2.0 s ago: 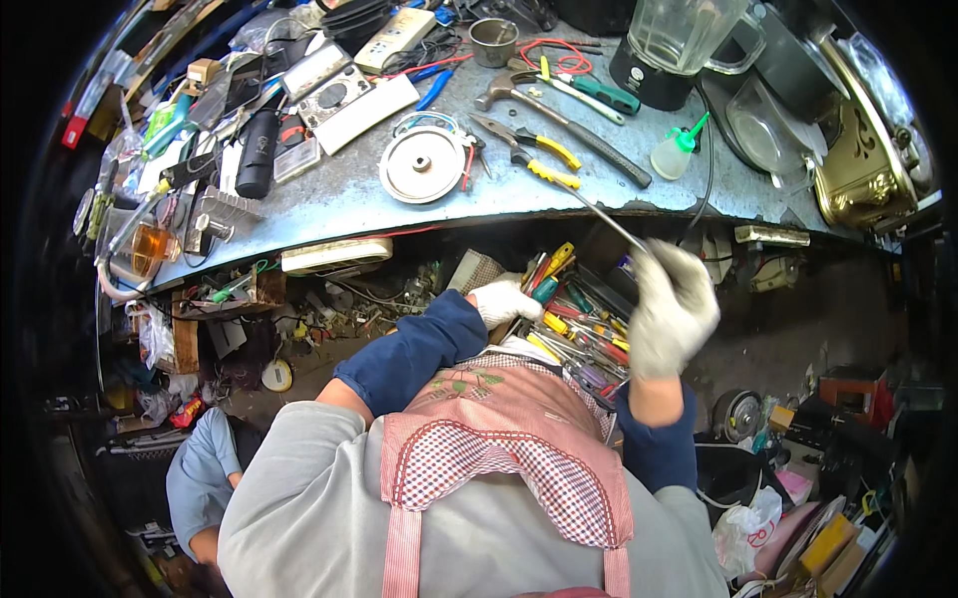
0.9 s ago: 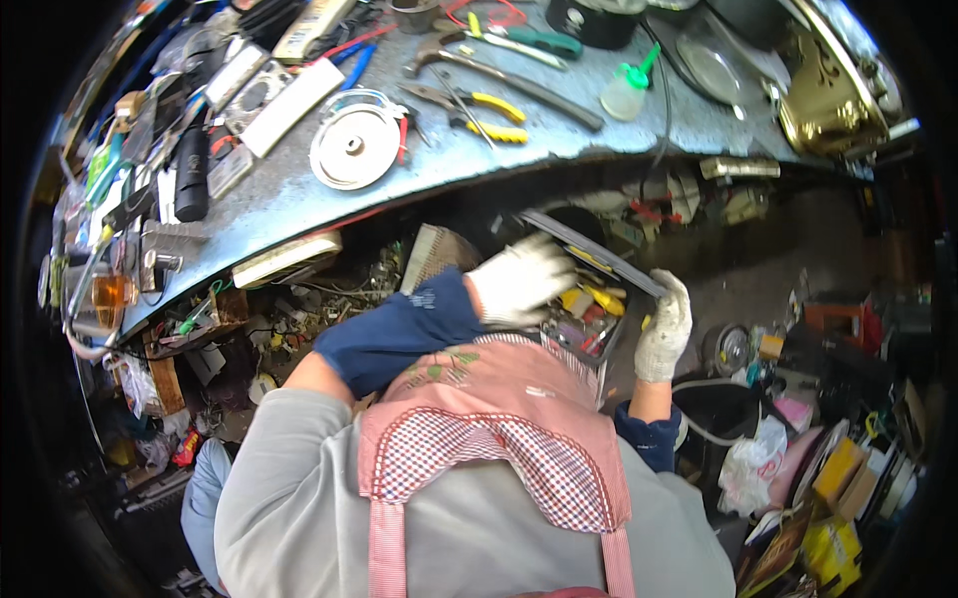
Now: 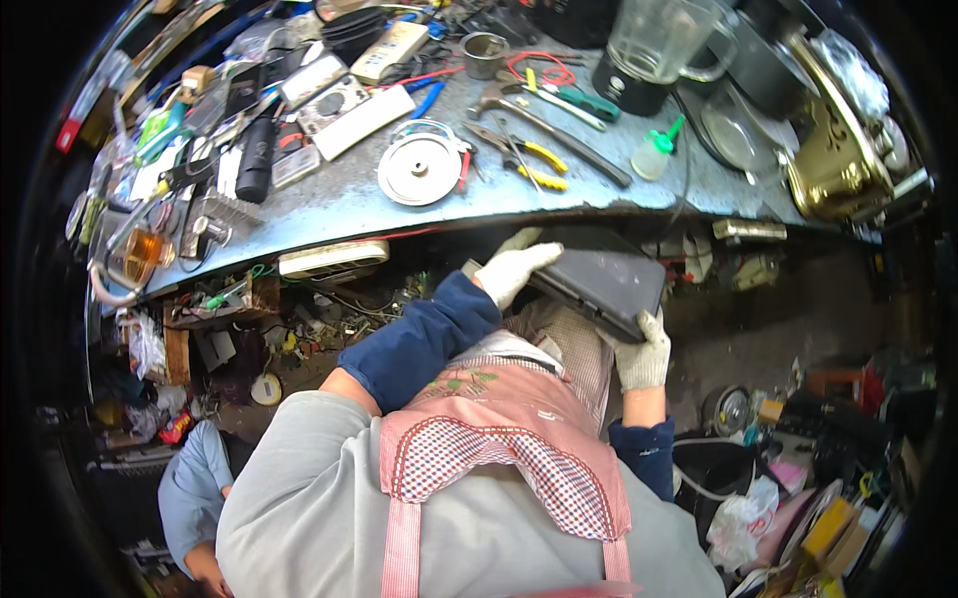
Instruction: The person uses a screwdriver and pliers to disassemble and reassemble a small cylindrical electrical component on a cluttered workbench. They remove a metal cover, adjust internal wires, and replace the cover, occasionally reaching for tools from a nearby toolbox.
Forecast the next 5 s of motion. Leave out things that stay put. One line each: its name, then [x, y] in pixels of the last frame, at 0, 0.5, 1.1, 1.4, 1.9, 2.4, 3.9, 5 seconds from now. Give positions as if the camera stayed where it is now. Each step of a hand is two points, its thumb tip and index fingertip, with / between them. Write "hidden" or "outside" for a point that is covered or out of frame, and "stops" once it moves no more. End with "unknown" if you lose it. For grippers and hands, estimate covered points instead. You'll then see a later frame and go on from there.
black plastic toolbox: [587, 281] [541, 253] hidden hidden hidden hidden hidden hidden
thin steel punch: [519, 157] [519, 157] [516, 132] [519, 138] [461, 86] [467, 75] [392, 116] [427, 121]
round metal component with wires: [419, 169] [419, 169] [402, 124] [382, 126] [391, 120] [394, 156] [441, 153] [444, 156]
left hand: [562, 248]/[551, 229] [548, 297]/[556, 274] [403, 140]/[408, 115] [357, 127]/[374, 111] [385, 135]/[386, 118] [411, 178]/[388, 141] [420, 139]/[424, 145] [438, 144]/[444, 137]
right hand: [646, 317]/[648, 289] [588, 237]/[587, 225] [522, 176]/[534, 144] [534, 155]/[547, 154] [472, 114]/[462, 116] [470, 108]/[464, 105] [446, 209]/[473, 131] [451, 200]/[470, 132]

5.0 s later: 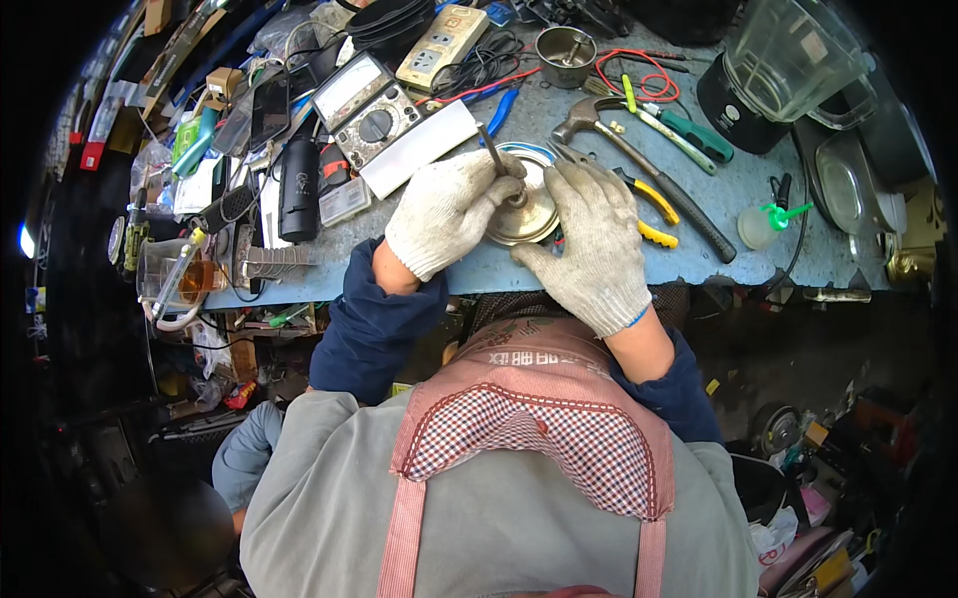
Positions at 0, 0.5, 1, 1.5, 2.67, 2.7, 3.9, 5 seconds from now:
thin steel punch: [494, 155] [530, 178] [528, 168] [530, 135] [536, 161] [534, 162] hidden [453, 120]
claw hammer: [648, 169] [648, 169] [648, 169] [650, 170] [658, 165] [658, 161] [625, 162] [690, 168]
left hand: [510, 188]/[516, 175] [522, 196]/[527, 184] [522, 194]/[526, 183] [524, 177]/[525, 175] [525, 199]/[530, 185] [525, 199]/[531, 185] [520, 195]/[522, 190] [486, 157]/[500, 155]
right hand: [526, 250]/[549, 171] [525, 249]/[546, 183] [528, 245]/[547, 180] [670, 190]/[678, 171] [686, 214]/[680, 173] [689, 221]/[682, 173] [715, 262]/[671, 167] [682, 218]/[697, 173]

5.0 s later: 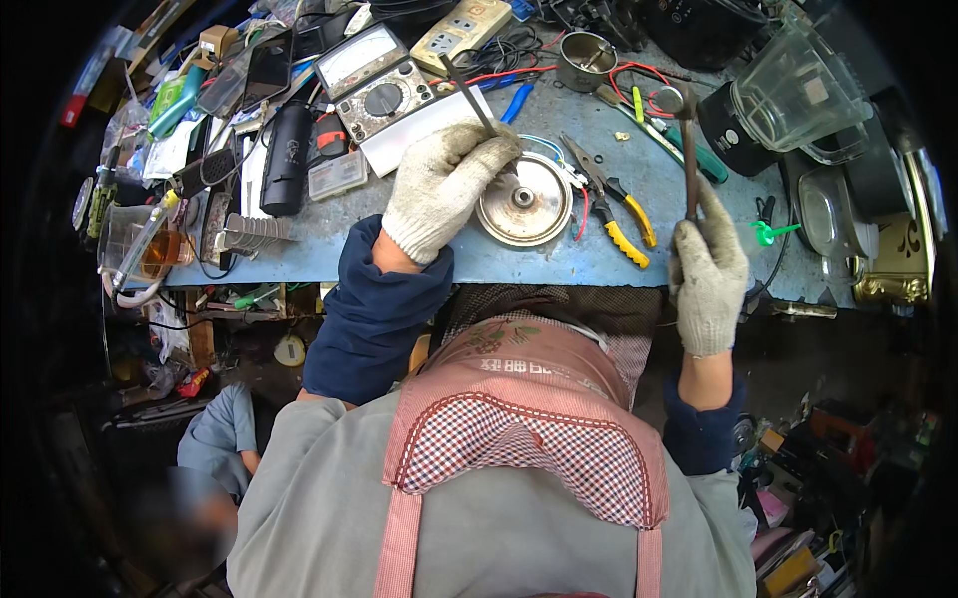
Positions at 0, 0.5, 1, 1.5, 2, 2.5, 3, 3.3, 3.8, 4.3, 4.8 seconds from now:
thin steel punch: [473, 105] [479, 133] [481, 160] [533, 161] [534, 182] [586, 242] [589, 222] [592, 216] [587, 209] [564, 181] [560, 191]
round metal component with wires: [522, 199] [522, 199] [539, 222] [539, 224] [541, 225] [539, 222] [523, 217] stops
claw hammer: [690, 182] [696, 211] [571, 162] [568, 156] [575, 150] [574, 157] [656, 180] [728, 274] [785, 291] [801, 251] [730, 241]
left hand: [502, 146]/[514, 147] [498, 176]/[495, 177] [515, 217]/[510, 214] [540, 210]/[538, 194] [537, 221]/[542, 195] [544, 242]/[560, 218] [546, 236]/[561, 209] [550, 233]/[563, 206] [547, 225]/[559, 199] [539, 214]/[544, 186] [537, 218]/[543, 194]
right hand: [678, 227]/[695, 188] [640, 250]/[651, 235] [573, 209]/[589, 185] [571, 204]/[583, 176] [575, 203]/[588, 175] [571, 212]/[578, 187] [656, 239]/[676, 185] [704, 331]/[734, 274] [717, 341]/[736, 287] [743, 319]/[778, 257] [709, 335]/[741, 250]

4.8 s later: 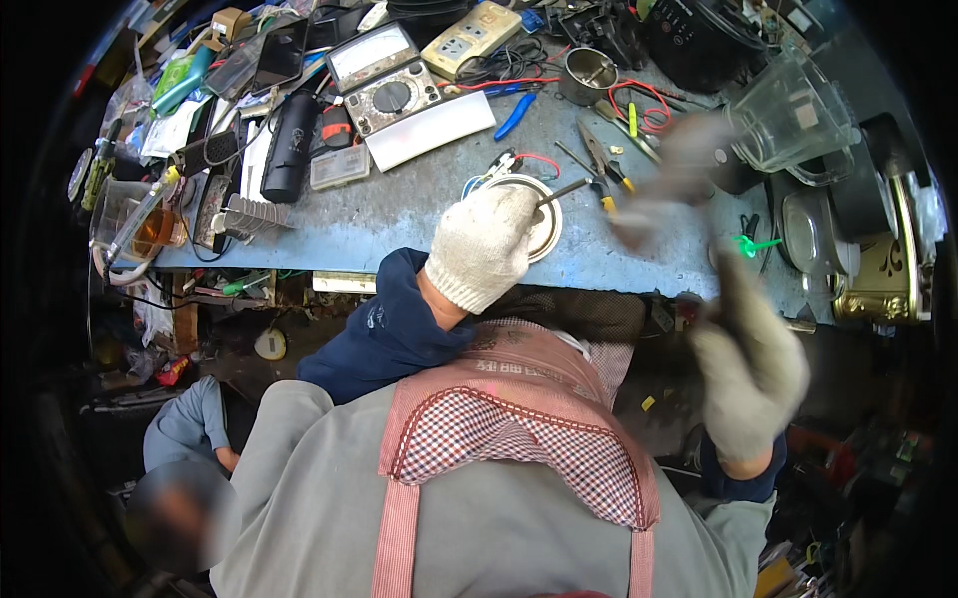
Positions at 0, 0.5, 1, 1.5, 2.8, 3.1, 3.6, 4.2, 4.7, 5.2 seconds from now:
thin steel punch: [555, 194] [549, 208] [425, 185] [417, 146] hidden hidden hidden hidden hidden hidden
round metal component with wires: [518, 218] [518, 218] [518, 218] [518, 218] [484, 152] [482, 151] [480, 151] [502, 153] stops
claw hammer: [716, 247] [675, 265] [667, 217] [648, 218] stops
left hand: [532, 219]/[539, 195] [524, 226]/[533, 198] [484, 191]/[490, 174] [413, 195]/[397, 167] [423, 154]/[444, 138] [420, 151]/[443, 135] [417, 151]/[443, 135] [459, 163]/[466, 155] stops
right hand: [693, 334]/[726, 255] [676, 336]/[686, 263] [656, 271]/[677, 223] [639, 241]/[651, 204] [644, 229]/[652, 194] [643, 228]/[653, 194] [644, 228]/[652, 196] [646, 227]/[648, 195] [493, 203]/[528, 133] [490, 215]/[522, 147]

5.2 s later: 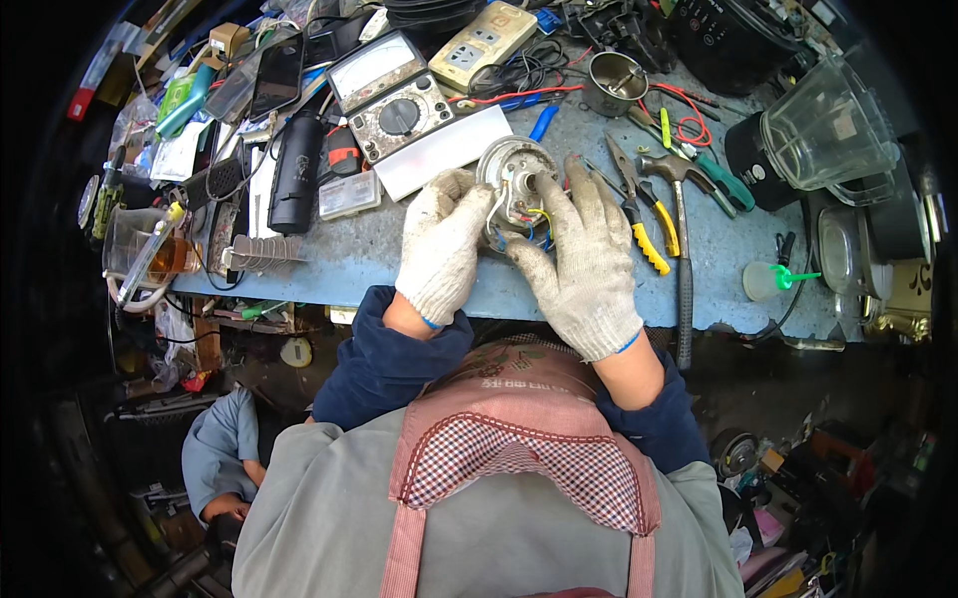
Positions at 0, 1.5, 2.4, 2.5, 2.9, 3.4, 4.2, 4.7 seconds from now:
left hand: [482, 189]/[489, 182] [458, 187]/[472, 169] [472, 185]/[479, 172] [476, 186]/[483, 175] [489, 188]/[493, 180] [493, 195]/[496, 183] [496, 199]/[500, 189] [481, 192]/[486, 184]
right hand: [512, 248]/[544, 173] [578, 228]/[575, 207] [572, 231]/[573, 208] [572, 231]/[573, 207] [564, 231]/[566, 206] stops

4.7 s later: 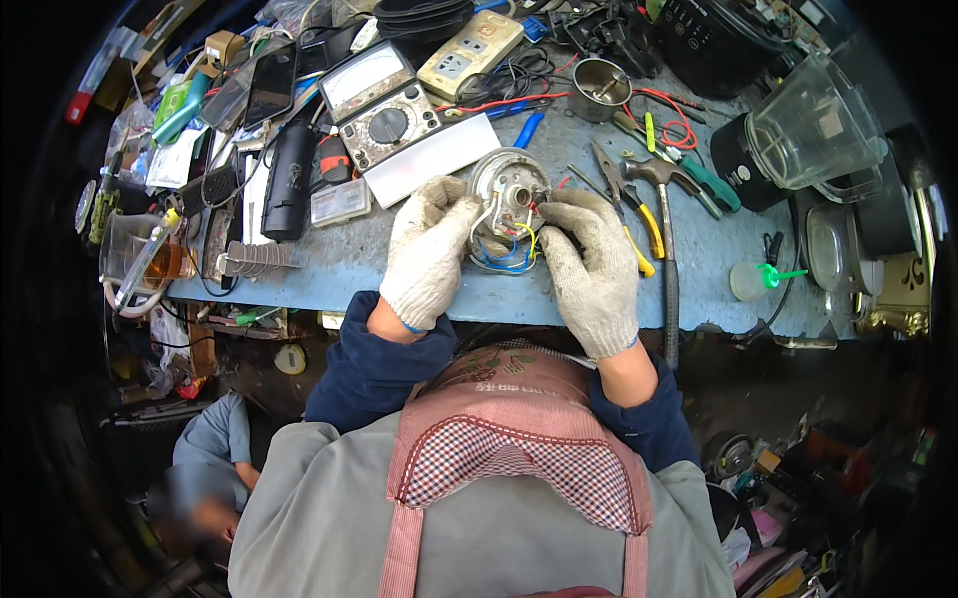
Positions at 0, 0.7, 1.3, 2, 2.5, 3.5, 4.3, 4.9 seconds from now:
thin steel punch: hidden [453, 199] [442, 217] [391, 199] [507, 194] hidden [503, 118] [524, 142]
round metal component with wires: [509, 194] [549, 235] [547, 233] [550, 233] [546, 232] [543, 226] [535, 207] [542, 206]
left hand: [468, 198]/[474, 191] [509, 271]/[505, 250] [399, 238]/[394, 222] [419, 204]/[427, 197] [520, 214]/[532, 203] [544, 238]/[545, 226] [529, 163]/[520, 160] [538, 183]/[542, 177]
right hand: [547, 236]/[549, 212] [586, 232]/[591, 203] [576, 233]/[584, 209] [584, 236]/[592, 208] [580, 234]/[583, 206] [567, 242]/[572, 215] [543, 256]/[569, 205] [551, 256]/[565, 228]

